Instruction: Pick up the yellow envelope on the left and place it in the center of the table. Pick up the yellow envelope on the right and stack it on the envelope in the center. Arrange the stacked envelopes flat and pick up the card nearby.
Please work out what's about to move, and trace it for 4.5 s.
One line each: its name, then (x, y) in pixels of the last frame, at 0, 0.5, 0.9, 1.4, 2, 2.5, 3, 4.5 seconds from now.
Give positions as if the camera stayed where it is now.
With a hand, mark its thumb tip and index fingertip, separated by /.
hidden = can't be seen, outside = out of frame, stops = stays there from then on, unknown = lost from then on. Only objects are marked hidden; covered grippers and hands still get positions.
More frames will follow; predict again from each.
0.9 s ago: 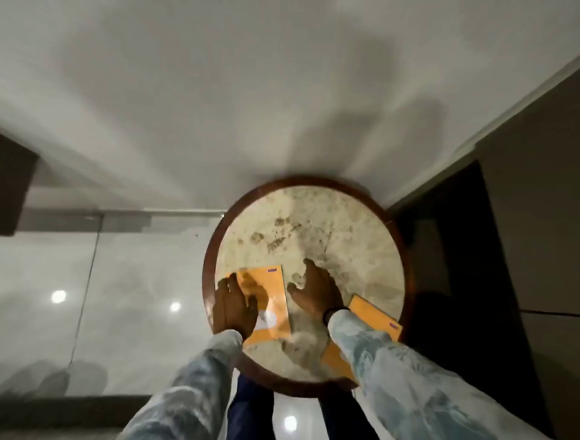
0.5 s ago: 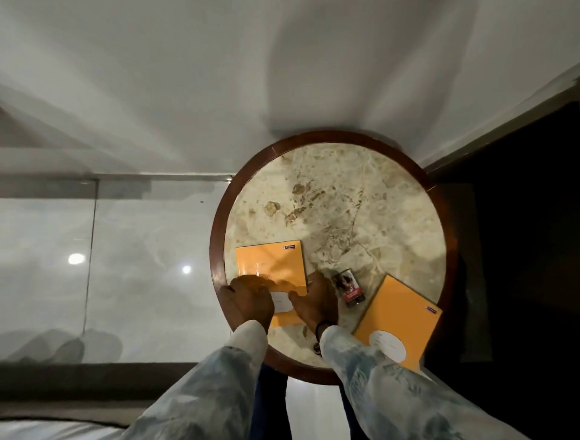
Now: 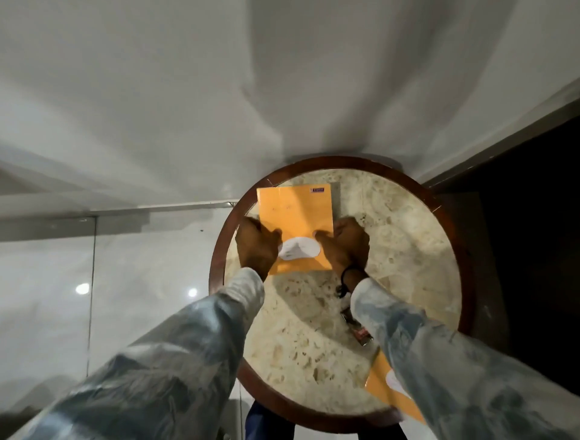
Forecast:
yellow envelope-like notebook: (295, 229) (305, 220) (305, 220) (305, 220) (321, 195) (335, 172) (320, 181) hidden
yellow envelope-like notebook: (391, 385) (391, 385) (439, 372) (443, 316) (312, 218) (314, 209) (321, 206) (305, 217)
small black and red card pack: (359, 330) (359, 330) (359, 330) (359, 330) (359, 330) (359, 330) (359, 330) (370, 203)
left hand: (279, 232)/(267, 230) (316, 269)/(307, 264) (392, 376)/(379, 365) (387, 316)/(378, 314) (296, 236)/(268, 221) (292, 222)/(280, 209) (295, 221)/(282, 199) (316, 228)/(299, 202)
right hand: (315, 235)/(330, 234) (367, 275)/(381, 276) (423, 382)/(450, 382) (429, 326)/(443, 320) (334, 233)/(346, 238) (327, 202)/(335, 197) (334, 211)/(353, 197) (358, 207)/(380, 188)

